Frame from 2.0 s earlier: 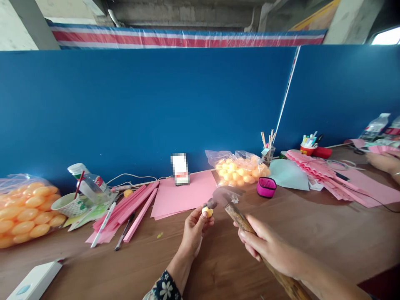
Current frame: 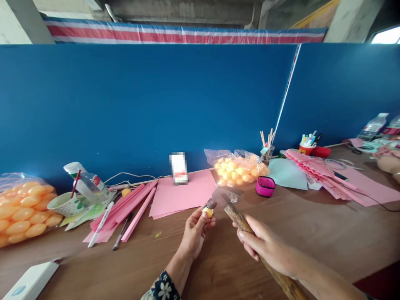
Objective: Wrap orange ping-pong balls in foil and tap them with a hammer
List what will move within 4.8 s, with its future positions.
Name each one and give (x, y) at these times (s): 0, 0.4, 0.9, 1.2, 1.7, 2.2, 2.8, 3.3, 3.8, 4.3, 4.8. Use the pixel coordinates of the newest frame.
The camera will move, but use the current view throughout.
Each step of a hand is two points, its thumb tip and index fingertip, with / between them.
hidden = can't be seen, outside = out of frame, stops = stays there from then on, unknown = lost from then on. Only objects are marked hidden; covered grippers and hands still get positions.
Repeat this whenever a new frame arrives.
claw hammer with wooden handle: (256, 241) (257, 243) (255, 242) (264, 232) (296, 239) (313, 228) (304, 224) stops
left hand: (207, 213)/(207, 206) (205, 212)/(208, 208) (203, 210)/(209, 209) (199, 209)/(204, 207) (201, 210)/(205, 207) stops
right hand: (241, 228)/(236, 229) (242, 229)/(238, 231) (241, 228)/(236, 230) (255, 229)/(256, 235) (295, 243)/(288, 232) (303, 229)/(296, 220) (246, 201)/(245, 204) (234, 195)/(237, 199) (235, 199)/(234, 201) (247, 223)/(247, 225) (231, 212)/(232, 214)

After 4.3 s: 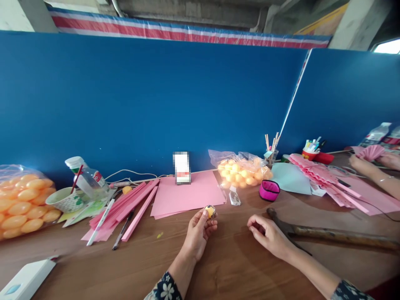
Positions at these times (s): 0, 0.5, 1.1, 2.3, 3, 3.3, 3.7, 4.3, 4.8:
left hand: (208, 212)/(211, 210) (208, 211)/(211, 209) (204, 210)/(206, 207) (207, 212)/(204, 202) stops
right hand: (252, 227)/(252, 230) (237, 216)/(237, 217) (218, 203)/(217, 205) (216, 209)/(216, 210) (214, 212)/(214, 212) stops

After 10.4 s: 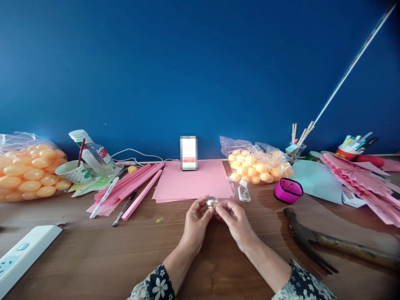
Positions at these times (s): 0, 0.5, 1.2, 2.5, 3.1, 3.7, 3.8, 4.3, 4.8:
right hand: (217, 207)/(217, 210) (217, 206)/(217, 210) (217, 206)/(217, 210) (218, 206)/(219, 208) (221, 203)/(220, 203) (219, 204)/(217, 202) (219, 205)/(217, 202) (216, 210)/(216, 198) (216, 210)/(217, 202)

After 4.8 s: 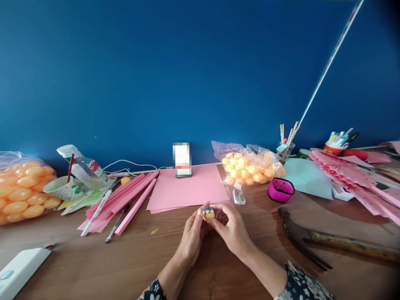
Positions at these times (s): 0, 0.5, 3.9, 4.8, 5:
claw hammer with wooden handle: (330, 241) (330, 241) (330, 241) (320, 255) (302, 271)

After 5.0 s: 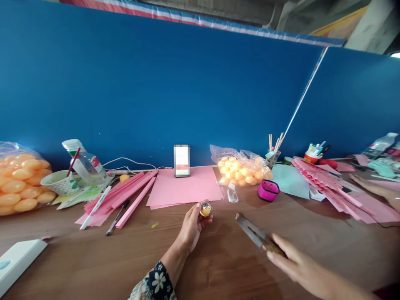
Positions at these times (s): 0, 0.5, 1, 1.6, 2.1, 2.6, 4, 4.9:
claw hammer with wooden handle: (284, 256) (248, 248) (251, 247) (250, 247) (250, 245) (250, 245) (254, 243) (260, 246)
left hand: (201, 204)/(208, 200) (204, 206)/(208, 201) (204, 206)/(209, 206) (202, 206)/(208, 202) (204, 206)/(208, 198) (206, 208)/(207, 197) (211, 212)/(207, 202) (206, 207)/(207, 197)
right hand: (270, 248)/(265, 239) (238, 231)/(237, 242) (236, 227)/(232, 233) (236, 228)/(232, 234) (237, 226)/(233, 232) (236, 226)/(233, 233) (238, 222)/(236, 230) (243, 225)/(241, 234)

